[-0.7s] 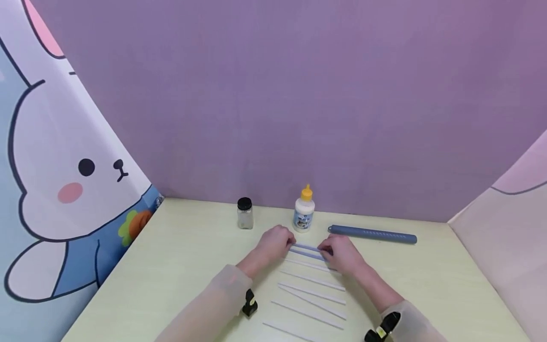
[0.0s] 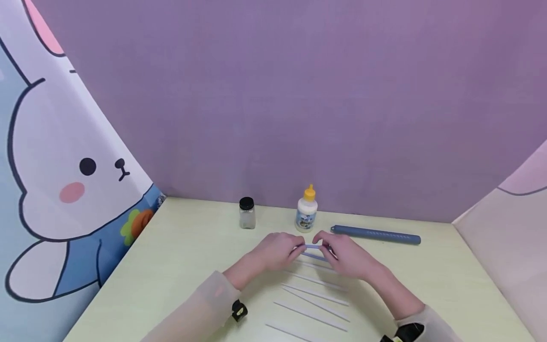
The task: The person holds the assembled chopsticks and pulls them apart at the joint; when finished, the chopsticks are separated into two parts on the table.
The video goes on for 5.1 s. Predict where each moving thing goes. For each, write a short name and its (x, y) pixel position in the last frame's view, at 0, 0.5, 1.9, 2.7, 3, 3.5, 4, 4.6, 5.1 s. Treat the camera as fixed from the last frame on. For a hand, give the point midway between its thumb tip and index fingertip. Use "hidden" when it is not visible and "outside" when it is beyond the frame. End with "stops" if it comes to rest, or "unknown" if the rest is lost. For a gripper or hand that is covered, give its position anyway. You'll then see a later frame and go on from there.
blue chopstick tip half: (305, 246) (304, 248) (262, 249) (256, 254) (257, 254) (255, 255) stops
blue chopstick handle half: (323, 247) (323, 249) (382, 257) (386, 267) (384, 268) (391, 271) (404, 277) stops
left hand: (300, 251) (299, 253) (261, 249) (251, 254) (252, 254) (278, 246) (297, 250) (299, 252) (305, 251)
right hand: (315, 247) (315, 252) (374, 258) (378, 268) (377, 270) (346, 249) (315, 254) stops

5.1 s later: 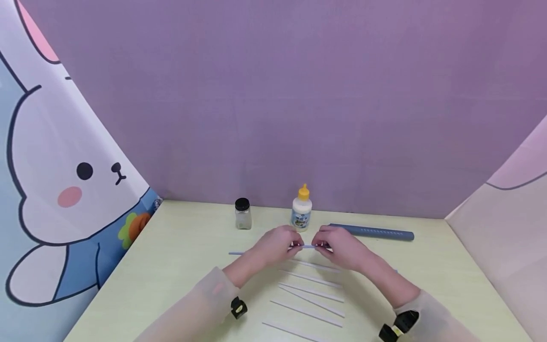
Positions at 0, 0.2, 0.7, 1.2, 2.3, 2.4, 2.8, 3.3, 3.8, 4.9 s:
blue chopstick tip half: (299, 247) (300, 253) (298, 261) (303, 258) (307, 263) (296, 260) (257, 252) (249, 266) (249, 267) hidden
blue chopstick handle half: (320, 247) (319, 251) (316, 262) (315, 259) (319, 264) (330, 261) (373, 252) (377, 269) (375, 277) hidden
left hand: (300, 249) (300, 256) (298, 263) (297, 263) (304, 266) unknown
right hand: (313, 249) (314, 253) (312, 265) (311, 265) (318, 270) unknown

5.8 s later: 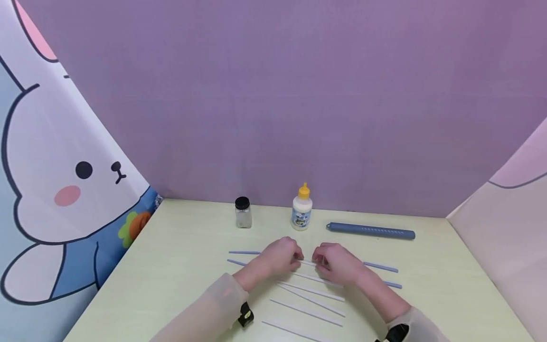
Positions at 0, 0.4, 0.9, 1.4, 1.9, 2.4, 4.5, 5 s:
white chopstick tip half: (301, 261) (302, 263) (306, 260) (305, 265) (305, 266) (306, 266) (246, 259) (247, 268)
white chopstick handle half: (315, 264) (314, 263) (315, 260) (313, 265) (312, 266) (313, 267) (391, 249) (384, 267)
left hand: (299, 264) (298, 264) (299, 265) (296, 270) (295, 271) (296, 272) (241, 262) (237, 274)
right hand: (315, 265) (316, 264) (314, 264) (314, 270) (314, 270) (315, 272) (388, 256) (385, 274)

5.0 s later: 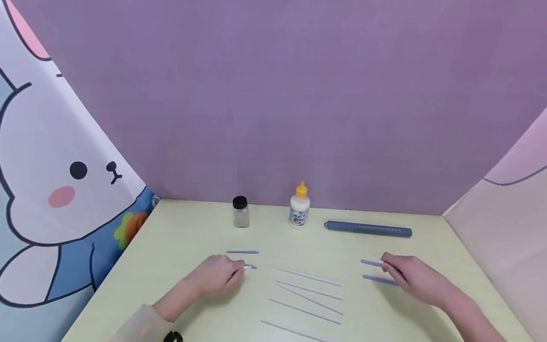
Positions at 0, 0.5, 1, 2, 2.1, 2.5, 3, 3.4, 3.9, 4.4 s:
white chopstick tip half: (245, 268) (241, 273) (240, 278) (230, 276) (230, 276) stops
white chopstick handle half: (382, 265) (374, 279) (372, 288) hidden hidden hidden hidden hidden (370, 288) (370, 288)
white chopstick tip half: (294, 273) (294, 273) (294, 273) (294, 273) (294, 273) (297, 274) (297, 271) (302, 255) (303, 250) (304, 255)
white chopstick handle half: (326, 280) (326, 280) (326, 280) (326, 280) (326, 280) (318, 278) (316, 272) (312, 256) stops
left hand: (235, 274) (237, 278) (241, 276) (277, 271) (282, 270) (288, 273) (287, 270) (293, 258) stops
right hand: (383, 272) (373, 282) (371, 291) (333, 276) (327, 276) (319, 277) (316, 273) (310, 260) stops

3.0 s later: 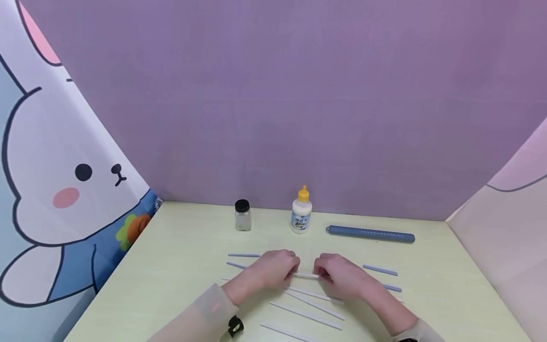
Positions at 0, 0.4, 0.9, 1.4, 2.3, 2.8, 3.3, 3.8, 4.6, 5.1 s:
white chopstick tip half: (297, 275) (303, 258) (304, 253) (304, 258) (308, 253) (307, 259) stops
white chopstick handle half: (317, 276) (313, 260) (311, 254) (311, 258) (314, 253) (314, 259) stops
left hand: (289, 274) (294, 262) (295, 259) (295, 263) (298, 259) (297, 264) stops
right hand: (318, 277) (312, 264) (311, 262) (314, 265) (316, 261) (316, 266) stops

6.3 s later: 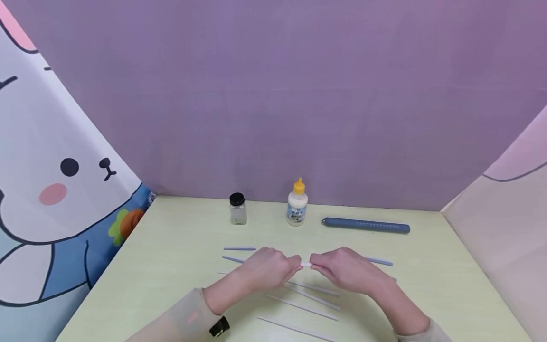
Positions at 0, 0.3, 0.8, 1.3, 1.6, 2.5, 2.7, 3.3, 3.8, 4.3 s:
white chopstick tip half: (303, 265) (302, 264) (298, 263) (266, 259) (252, 257) (235, 284) (233, 277) (228, 276) stops
white chopstick handle half: (310, 265) (310, 263) (307, 263) (344, 252) (361, 247) (369, 294) (368, 292) (381, 296) (393, 299) hidden
white chopstick: (308, 287) (308, 287) (308, 287) (308, 287) (308, 287) (308, 287) (308, 287) (308, 287) (304, 286) (305, 267)

